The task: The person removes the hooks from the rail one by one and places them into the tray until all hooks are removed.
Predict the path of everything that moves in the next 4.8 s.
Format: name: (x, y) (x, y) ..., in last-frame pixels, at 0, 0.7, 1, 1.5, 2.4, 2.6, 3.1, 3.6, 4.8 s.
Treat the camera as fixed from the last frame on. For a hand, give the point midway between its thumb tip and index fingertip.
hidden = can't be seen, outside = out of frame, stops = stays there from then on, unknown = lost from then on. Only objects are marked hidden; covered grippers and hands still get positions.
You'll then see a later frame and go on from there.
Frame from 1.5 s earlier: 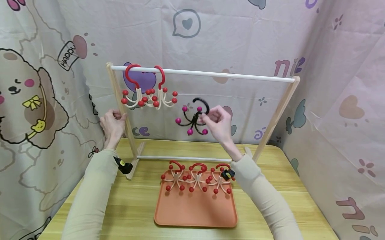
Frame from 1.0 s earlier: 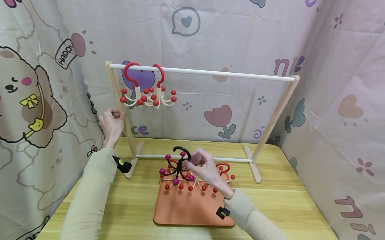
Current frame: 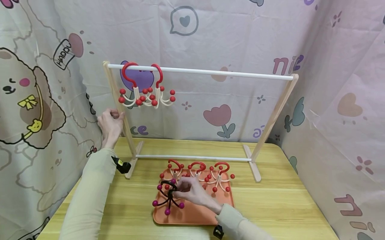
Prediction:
right hand: (170, 196) (170, 197) (169, 197) (169, 197) (167, 189) (169, 183) (171, 159) (175, 138) (168, 101)

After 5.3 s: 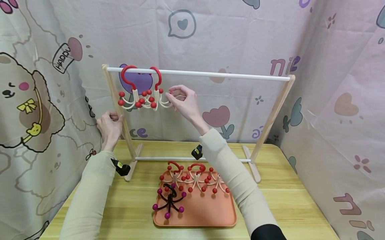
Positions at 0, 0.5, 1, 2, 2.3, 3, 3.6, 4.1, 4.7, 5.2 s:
red and cream multi-prong hook: (157, 93) (157, 93) (157, 92) (163, 92) (164, 90) (175, 95) (190, 136) (191, 166) (195, 183) (193, 193)
right hand: (162, 93) (157, 85) (153, 80) (161, 79) (164, 78) (179, 88) (195, 132) (194, 164) (198, 183) (198, 190)

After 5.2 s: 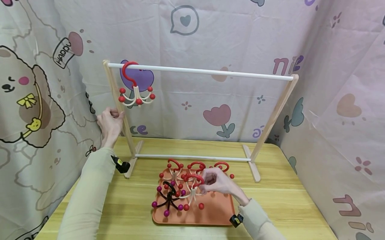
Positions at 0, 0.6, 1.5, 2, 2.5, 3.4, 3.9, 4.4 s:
right hand: (198, 189) (198, 192) (197, 195) (196, 194) (194, 190) (194, 167) (191, 150) (188, 130)

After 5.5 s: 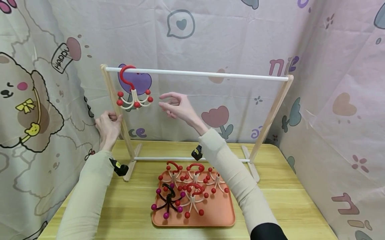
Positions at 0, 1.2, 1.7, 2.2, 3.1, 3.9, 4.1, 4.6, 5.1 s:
red and cream multi-prong hook: (134, 93) (134, 93) (131, 93) (141, 94) (155, 94) (171, 96) (182, 105) (205, 136) (222, 172)
right hand: (154, 101) (121, 84) (120, 86) (130, 84) (149, 80) (171, 84) (182, 95) (210, 127) (227, 166)

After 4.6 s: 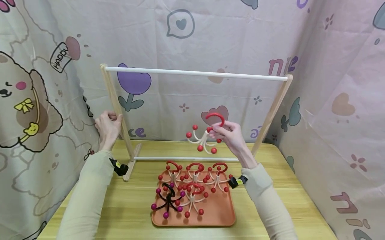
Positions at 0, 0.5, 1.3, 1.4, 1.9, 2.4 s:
red and cream multi-prong hook: (205, 136) (221, 171) (220, 196) stops
right hand: (210, 127) (227, 165) (222, 192) (221, 193) (220, 196) (220, 197)

